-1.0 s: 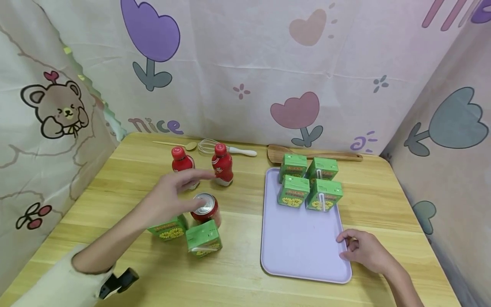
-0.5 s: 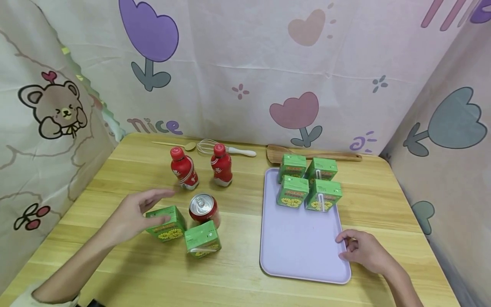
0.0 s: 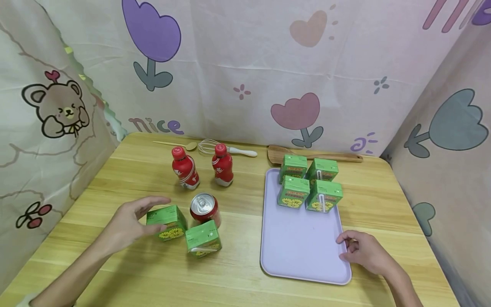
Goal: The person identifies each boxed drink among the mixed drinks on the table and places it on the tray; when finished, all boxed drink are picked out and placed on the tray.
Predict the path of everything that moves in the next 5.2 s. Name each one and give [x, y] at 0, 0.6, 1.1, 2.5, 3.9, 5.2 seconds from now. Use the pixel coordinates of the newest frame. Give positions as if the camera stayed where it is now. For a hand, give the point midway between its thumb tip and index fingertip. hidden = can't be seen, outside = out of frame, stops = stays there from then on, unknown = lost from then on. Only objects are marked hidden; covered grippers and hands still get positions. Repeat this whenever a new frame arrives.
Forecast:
green juice box: [167, 223] [168, 222] [166, 217] [178, 176] [278, 174] [320, 214]
left hand: [162, 216] [161, 218] [159, 213] [171, 167] [279, 164] [324, 211]

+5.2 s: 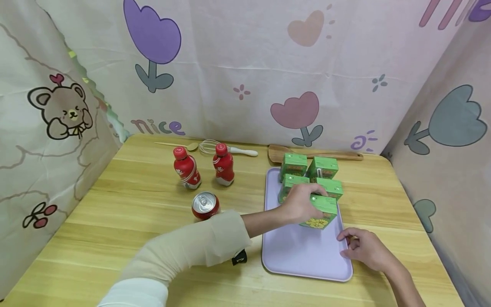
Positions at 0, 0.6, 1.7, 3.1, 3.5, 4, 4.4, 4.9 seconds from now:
green juice box: [321, 211] [331, 217] stops
left hand: [324, 208] [335, 215] [322, 213] [211, 235] [201, 238] [200, 238] [202, 237] [209, 232]

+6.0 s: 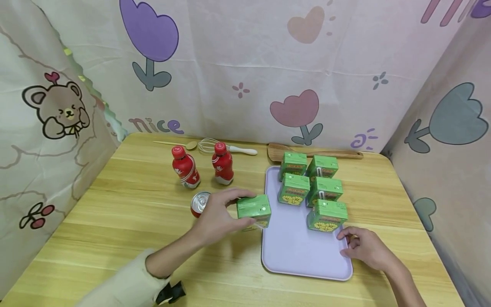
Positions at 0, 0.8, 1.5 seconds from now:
green juice box: [254, 211] [284, 211] hidden
left hand: [251, 210] [283, 209] unknown

